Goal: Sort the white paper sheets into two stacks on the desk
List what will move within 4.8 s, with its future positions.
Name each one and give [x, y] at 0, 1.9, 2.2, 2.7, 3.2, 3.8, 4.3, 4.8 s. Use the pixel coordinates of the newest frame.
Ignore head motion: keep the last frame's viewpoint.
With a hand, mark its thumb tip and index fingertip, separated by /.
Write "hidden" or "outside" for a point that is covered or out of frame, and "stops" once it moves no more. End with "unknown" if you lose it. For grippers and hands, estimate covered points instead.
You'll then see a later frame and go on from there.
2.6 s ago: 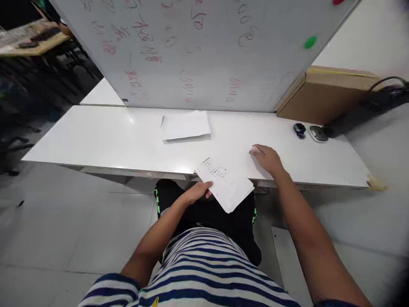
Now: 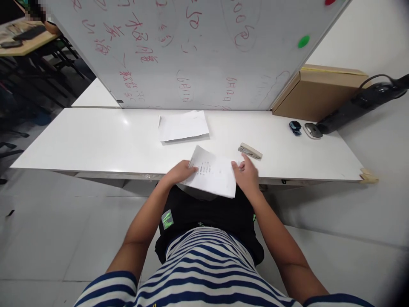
white paper bundle with handwriting: [212, 173] [238, 189] stops
beige stapler: [251, 151] [228, 157] [228, 158] [229, 158] [227, 156] hidden hidden hidden
left hand: [198, 170]/[195, 172] [224, 182]/[220, 184] [224, 184]/[220, 185] [225, 182]/[221, 183] [226, 183]/[223, 185] stops
right hand: [234, 161]/[241, 152] [230, 160]/[223, 157] [230, 160]/[224, 157] [231, 161]/[224, 158] [225, 158]/[220, 149] [207, 144]/[210, 141] unknown

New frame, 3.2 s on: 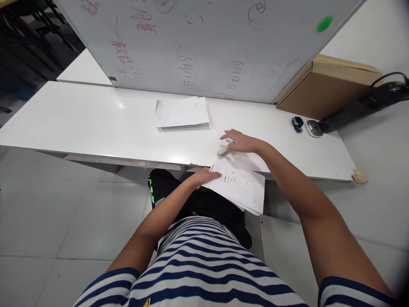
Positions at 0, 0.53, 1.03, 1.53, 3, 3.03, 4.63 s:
right hand: [224, 150]/[219, 140] [206, 134]/[210, 131] unknown

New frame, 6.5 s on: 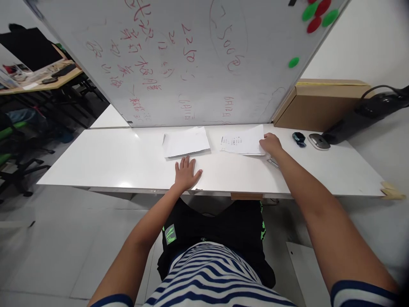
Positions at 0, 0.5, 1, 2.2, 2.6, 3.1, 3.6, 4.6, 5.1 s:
plain white paper bundle: [187, 142] [187, 142] [186, 142] [163, 175] [168, 178] [170, 179] [171, 178] [181, 177] [185, 184]
left hand: [201, 171]/[195, 161] [201, 171]/[194, 161] [200, 171]/[194, 161] [156, 186]/[158, 180] [160, 188]/[162, 184] [162, 189]/[164, 184] [164, 188]/[165, 183] [171, 187]/[172, 175] [170, 186]/[170, 177]
right hand: [261, 144]/[259, 141] [234, 136]/[240, 126] [204, 143]/[208, 141] [195, 155]/[186, 150] [193, 153]/[190, 152] [192, 152]/[191, 153] [186, 150]/[189, 152] [192, 167]/[191, 168] [188, 176]/[179, 178]

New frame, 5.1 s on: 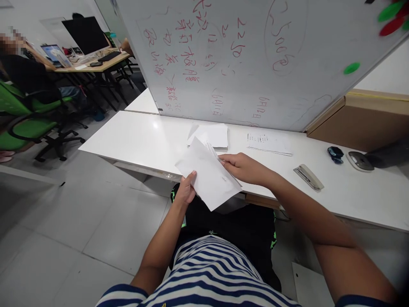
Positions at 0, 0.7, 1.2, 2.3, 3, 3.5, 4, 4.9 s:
plain white paper bundle: [208, 173] [191, 179] [192, 179] [241, 173] [239, 167] [247, 159] [244, 161] [240, 165]
left hand: [195, 171]/[194, 164] [180, 177]/[183, 171] [180, 177]/[182, 171] [227, 174]/[220, 161] [232, 169]/[226, 163] [241, 159]/[236, 150] [236, 158]/[232, 153] [231, 145]/[231, 144]
right hand: [220, 163]/[210, 164] [209, 149]/[206, 142] [212, 145]/[211, 148] [269, 174]/[259, 168] [259, 174]/[256, 172] [257, 165]/[257, 164] [252, 167]/[253, 165] [250, 175]/[247, 169]

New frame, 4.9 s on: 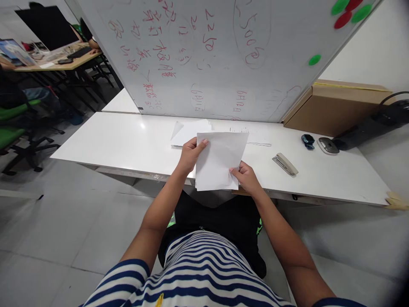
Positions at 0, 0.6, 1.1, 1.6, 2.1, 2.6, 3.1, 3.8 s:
plain white paper bundle: [219, 159] [209, 160] [208, 162] [210, 160] [213, 156] [226, 160] [221, 157] [211, 167]
left hand: [206, 140]/[208, 139] [192, 142]/[192, 141] [197, 150]/[202, 151] [201, 155]/[202, 153] [202, 156]/[204, 152] [214, 163]/[212, 158] [212, 159]/[210, 159] [211, 173]/[210, 174]
right hand: [230, 167]/[228, 163] [230, 168]/[225, 169] [228, 169]/[226, 168] [229, 169]/[228, 169] [228, 169]/[230, 171] [224, 169]/[224, 167] [225, 169]/[227, 164] [230, 164]/[229, 164]

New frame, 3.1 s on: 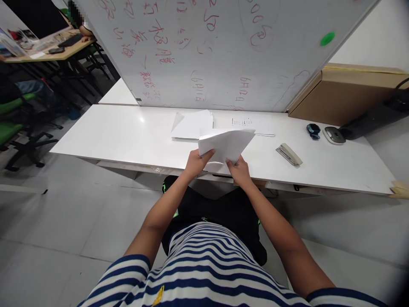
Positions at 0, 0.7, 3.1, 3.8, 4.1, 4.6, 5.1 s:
beige stapler: [289, 154] [289, 154] [289, 154] [283, 154] [279, 158] [278, 158] [256, 150]
plain white paper bundle: [224, 149] [213, 160] [207, 163] [207, 164] stops
left hand: [214, 150]/[212, 151] [213, 165]/[212, 167] [218, 178]/[219, 180] [209, 183]/[214, 180] [198, 169]/[204, 176] [199, 170]/[200, 182] [200, 170]/[210, 181]
right hand: [227, 161]/[229, 156] [232, 156]/[231, 156] [279, 169]/[263, 152] [275, 152]/[281, 153] [270, 156]/[276, 156] [270, 156]/[276, 155] [254, 151]/[256, 150]

